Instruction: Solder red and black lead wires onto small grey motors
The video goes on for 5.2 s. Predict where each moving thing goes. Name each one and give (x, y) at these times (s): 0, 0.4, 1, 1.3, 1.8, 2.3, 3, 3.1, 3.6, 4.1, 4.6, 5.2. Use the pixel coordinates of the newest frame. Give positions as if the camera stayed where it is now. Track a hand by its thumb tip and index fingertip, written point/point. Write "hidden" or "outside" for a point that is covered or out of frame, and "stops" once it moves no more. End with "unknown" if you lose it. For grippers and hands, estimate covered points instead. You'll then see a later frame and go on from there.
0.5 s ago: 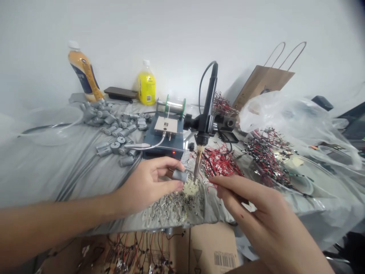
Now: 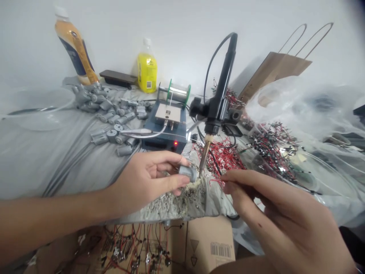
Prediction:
red lead wire: (217, 181) (218, 176) (212, 179) (209, 180) (209, 179) (209, 178) (208, 178) (209, 179) (210, 179) (209, 178) (209, 179) (214, 176)
right hand: (231, 186)/(221, 184) (239, 182)/(231, 182) (228, 184)/(225, 190) (223, 184)/(218, 189) (224, 183)/(218, 188) (223, 182)/(216, 187) (223, 184)/(215, 186) (222, 184)/(215, 188) (222, 184)/(214, 186) (224, 184)/(215, 187) (223, 184)/(213, 189) (226, 183)/(222, 188)

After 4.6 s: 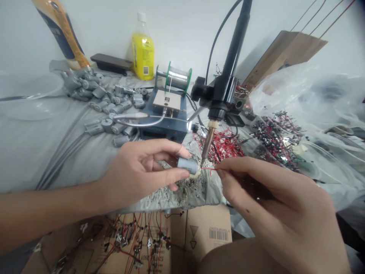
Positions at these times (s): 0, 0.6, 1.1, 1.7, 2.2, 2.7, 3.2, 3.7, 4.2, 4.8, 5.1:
left hand: (195, 174)/(187, 161) (193, 171)/(188, 156) (195, 169)/(188, 154) stops
right hand: (227, 174)/(216, 178) (230, 172)/(225, 177) (230, 173)/(225, 176) (230, 171)/(224, 175) (228, 172)/(225, 175) (229, 172)/(225, 176) (227, 173)/(224, 177) (229, 174)/(226, 179) (230, 171)/(226, 174) (226, 173)/(225, 178) (225, 172)/(225, 175)

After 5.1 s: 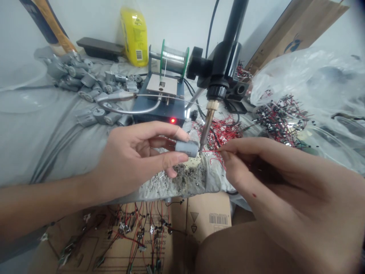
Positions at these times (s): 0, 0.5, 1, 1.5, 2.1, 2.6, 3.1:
right hand: (226, 158)/(225, 161) (226, 157)/(225, 162) (225, 157)/(224, 163) (226, 157)/(222, 162) (226, 158)/(221, 163) (226, 159)/(220, 166) (224, 157)/(218, 164)

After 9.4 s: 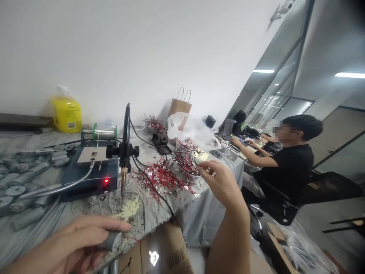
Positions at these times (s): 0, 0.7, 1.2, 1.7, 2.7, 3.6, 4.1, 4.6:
red lead wire: hidden (120, 213) (118, 207) stops
black lead wire: hidden (196, 167) (207, 156) (204, 151) (202, 156) (203, 145) (210, 141) (208, 142)
right hand: (200, 170)/(198, 169) (195, 169)/(205, 171) (209, 156)/(214, 158) (208, 148)/(211, 149) (202, 155)/(206, 155) (203, 144)/(207, 145) (208, 144)/(211, 145) (212, 142)/(215, 144)

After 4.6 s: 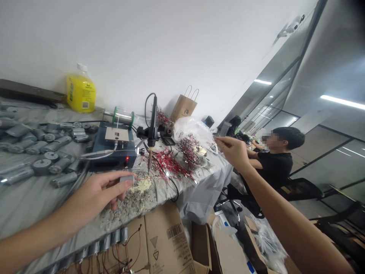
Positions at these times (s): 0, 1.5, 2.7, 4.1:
black lead wire: (214, 138) (227, 126) (212, 151) (211, 145)
right hand: (218, 138)/(219, 140) (228, 122)/(228, 128) (210, 153)/(215, 155) (210, 148)/(214, 148)

